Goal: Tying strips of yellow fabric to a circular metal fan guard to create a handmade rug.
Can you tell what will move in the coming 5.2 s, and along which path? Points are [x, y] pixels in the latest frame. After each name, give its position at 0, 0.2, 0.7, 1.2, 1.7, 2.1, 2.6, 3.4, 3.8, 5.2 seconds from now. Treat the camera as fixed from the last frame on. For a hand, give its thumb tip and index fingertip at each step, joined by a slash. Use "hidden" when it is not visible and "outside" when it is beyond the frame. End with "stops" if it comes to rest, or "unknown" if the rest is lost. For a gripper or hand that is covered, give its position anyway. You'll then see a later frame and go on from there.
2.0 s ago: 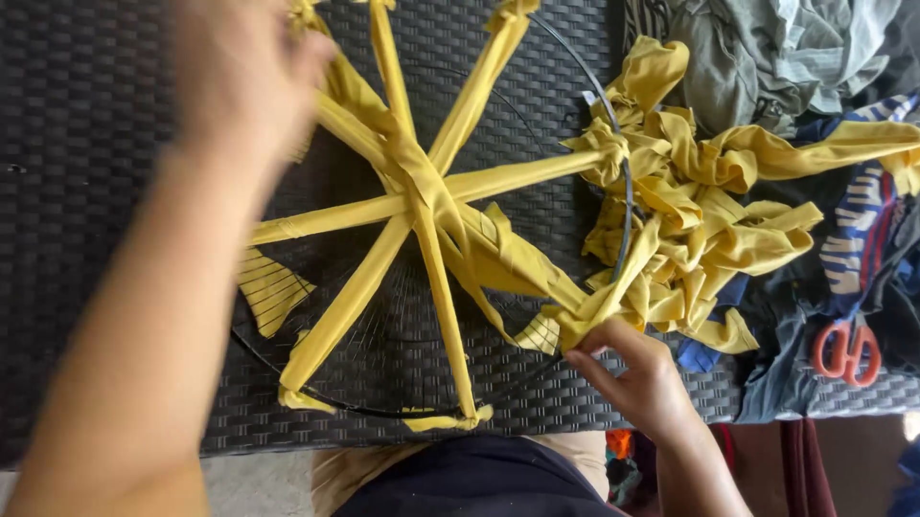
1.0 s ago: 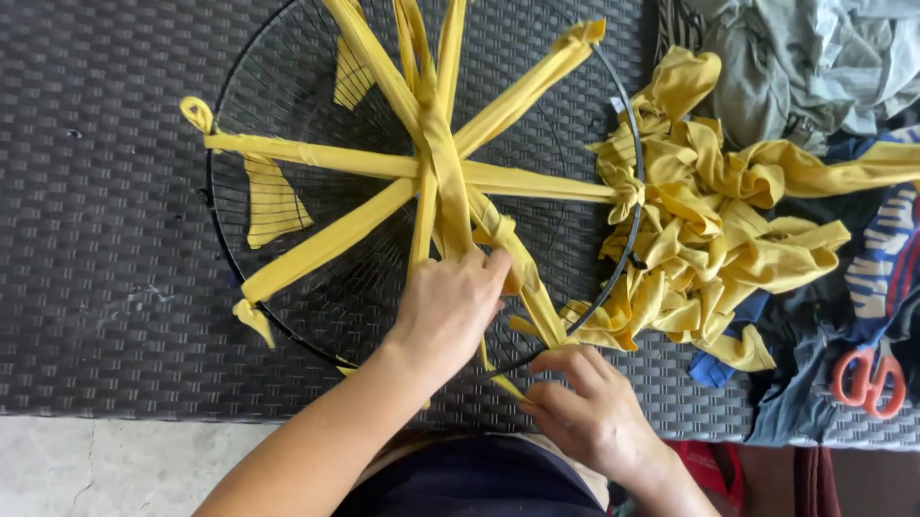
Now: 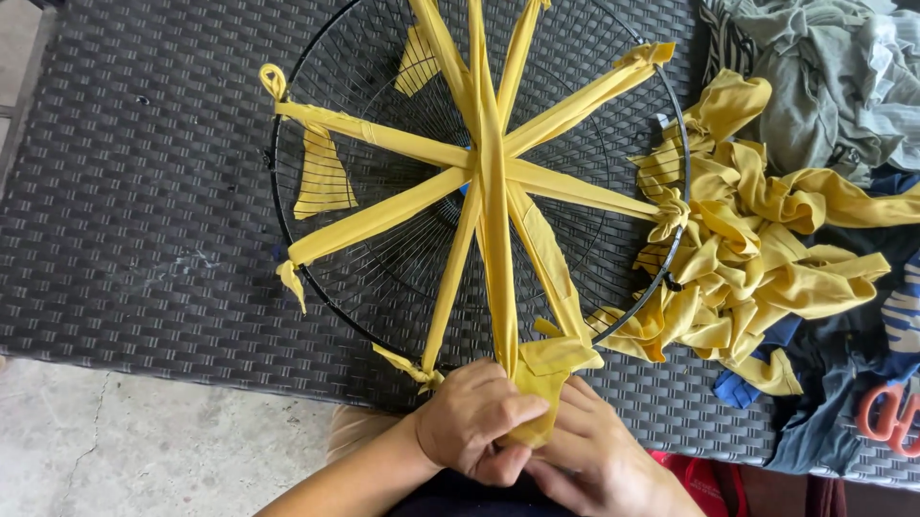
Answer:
round black wire fan guard with yellow spokes: [482, 165] [483, 169] [485, 169] [487, 171] [502, 161] [498, 154] [499, 147] [494, 142] [493, 140] [505, 140]
yellow fabric strip: [493, 194] [494, 196] [513, 193] [511, 191] [516, 185] [510, 184] [512, 176] [505, 174] [506, 170] [511, 165]
left hand: [531, 450]/[538, 402] [538, 452]/[532, 409] [524, 451]/[519, 432] [521, 449]/[515, 433] [518, 427]/[502, 406] [531, 439]/[522, 426] [501, 429]/[501, 409] [478, 347]/[481, 343] [480, 349]/[486, 350] [489, 356]/[499, 356]
right hand: [530, 467]/[520, 440] [541, 457]/[555, 447] [518, 316]/[507, 299] [489, 282]/[492, 259] [543, 355]/[546, 332] [526, 361]/[535, 357] [509, 377]/[511, 380] [506, 385]/[504, 376] [502, 378]/[508, 382] [501, 316]/[500, 301]

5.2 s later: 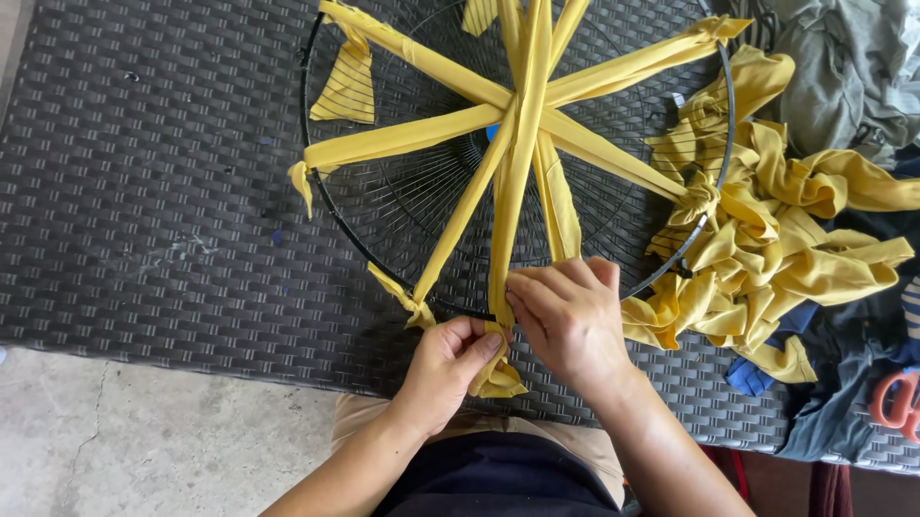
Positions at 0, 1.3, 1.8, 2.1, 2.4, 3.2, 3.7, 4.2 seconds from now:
round black wire fan guard with yellow spokes: [517, 109] [504, 116] [510, 118] [508, 117] [511, 119] [513, 122] [510, 126] [513, 134]
yellow fabric strip: [523, 136] [514, 147] [520, 147] [519, 146] [523, 147] [525, 145] [515, 151] [522, 157]
left hand: [496, 337]/[506, 338] [483, 346]/[490, 340] [490, 329]/[503, 327] [486, 331]/[492, 324] [484, 336]/[492, 333] [501, 339]/[506, 348] [506, 348]/[505, 334] [474, 358]/[474, 350]
right hand: [512, 295]/[513, 279] [509, 364]/[514, 360] [499, 401]/[510, 397] [517, 418]/[536, 417] [532, 415]/[550, 415] [535, 383]/[547, 387] [527, 338]/[537, 348] [510, 353]/[507, 336]

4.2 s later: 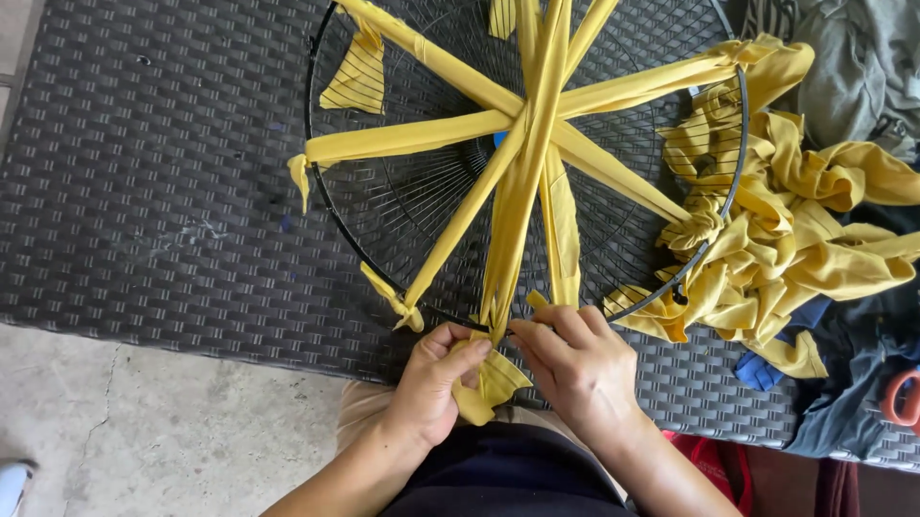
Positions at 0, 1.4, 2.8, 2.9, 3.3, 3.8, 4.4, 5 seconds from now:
round black wire fan guard with yellow spokes: [526, 121] [516, 124] [509, 121] [518, 120] [509, 126] [509, 127] [514, 131] [517, 105]
left hand: [483, 346]/[483, 339] [483, 335]/[499, 357] [504, 343]/[519, 354] [507, 353]/[521, 364] [509, 346]/[521, 356] [509, 347]/[511, 359] [508, 332]/[513, 334] [508, 320]/[508, 338]
right hand: [520, 341]/[517, 323] [515, 376]/[509, 358] [518, 359]/[535, 349] [522, 358]/[533, 356] [519, 376]/[524, 375] [537, 361]/[540, 365] [533, 412]/[545, 414] [543, 319]/[541, 328]

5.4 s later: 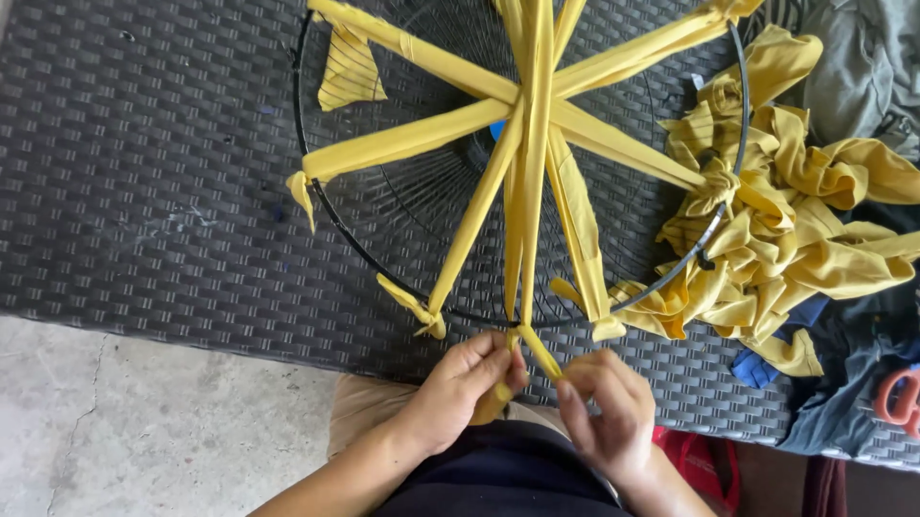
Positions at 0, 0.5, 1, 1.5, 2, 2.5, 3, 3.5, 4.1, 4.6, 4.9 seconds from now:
round black wire fan guard with yellow spokes: [522, 109] [532, 116] [530, 118] [530, 124] [526, 129] [528, 130] [530, 129] [526, 134] [532, 136] [529, 125] [534, 121]
yellow fabric strip: [536, 136] [546, 141] [544, 144] [541, 145] [542, 149] [545, 150] [547, 151] [545, 153] [548, 154] [547, 145] [551, 140]
left hand: [506, 352]/[517, 363] [517, 362]/[541, 363] [518, 365]/[531, 364] [523, 347]/[534, 360] [523, 354]/[531, 347] [517, 359]/[524, 361] [514, 364]/[519, 371] [502, 375]/[511, 370] [502, 369]/[507, 365] [515, 364]/[516, 364] [502, 360]/[477, 355]
right hand: [563, 374]/[568, 378] [524, 399]/[553, 386] [540, 418]/[540, 406] [570, 370]/[576, 355] [527, 372]/[541, 355] [538, 366]/[543, 353] [542, 371]/[528, 350] [541, 375]/[530, 350] [531, 378]/[531, 350] [539, 326]/[542, 307] [591, 330]/[620, 278]

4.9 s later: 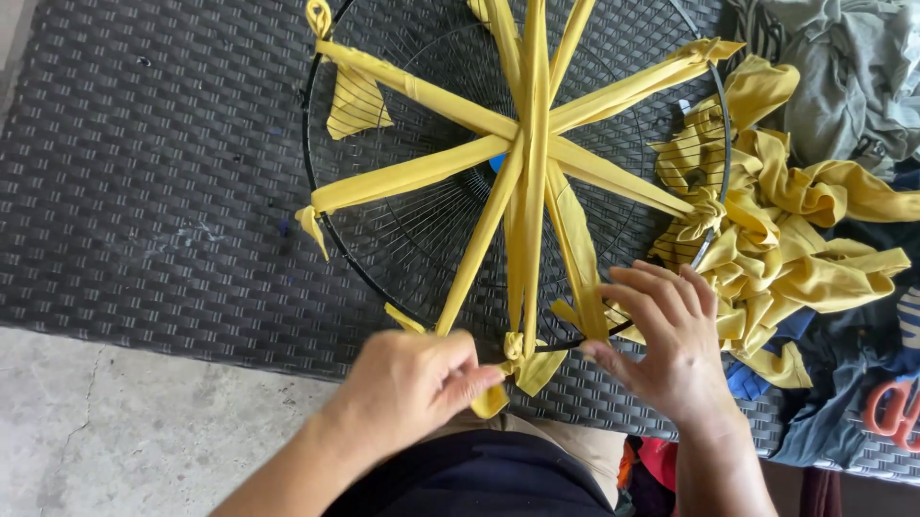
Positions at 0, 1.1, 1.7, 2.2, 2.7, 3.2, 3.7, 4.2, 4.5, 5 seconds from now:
round black wire fan guard with yellow spokes: [517, 141] [527, 154] [528, 155] [527, 157] [523, 162] [520, 172] [504, 197] [491, 199] [514, 195] [514, 195]
yellow fabric strip: [535, 158] [536, 170] [525, 214] [532, 171] [523, 166] [512, 171] [501, 198] [481, 201] [505, 201] [505, 201]
long yellow fabric strip: [848, 190] [848, 190] [848, 190] [848, 190] [848, 190] [848, 190] [848, 190] [848, 190] outside outside
left hand: [494, 373]/[470, 369] [565, 131]/[513, 160] [576, 157]/[585, 58] [541, 179]/[534, 100] [438, 158]/[424, 74] [326, 119]/[313, 47] [313, 125]/[315, 54] [307, 104]/[314, 36] [446, 106]/[458, 6] [751, 172]/[732, 199]
right hand: [580, 341]/[605, 290] [560, 357]/[582, 327] [560, 358]/[582, 328] [562, 359]/[587, 328] [604, 381]/[639, 319] [587, 363]/[602, 342] [577, 432]/[588, 375] [811, 245]/[813, 246] [897, 161]/[881, 175] outside

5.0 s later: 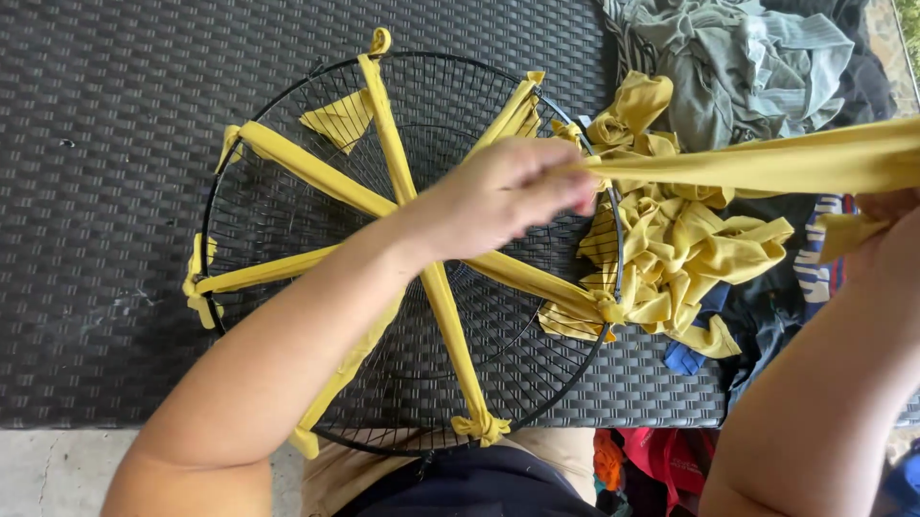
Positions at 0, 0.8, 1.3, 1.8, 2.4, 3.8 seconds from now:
long yellow fabric strip: [776, 164] [817, 170] [768, 176] [800, 166] [775, 181] [757, 178]
yellow fabric strip: hidden [678, 127] [737, 90] [578, 164] [532, 156] [635, 160]
left hand: [592, 200]/[588, 222] [513, 197]/[505, 197] [649, 153]/[647, 159] [570, 119]/[567, 138] [438, 103]/[442, 122] [632, 81]/[632, 92]
right hand: outside/[895, 172] [704, 88]/[698, 93] [857, 25]/[847, 20] [649, 163]/[676, 119] [732, 176]/[756, 159] [652, 166]/[700, 118]

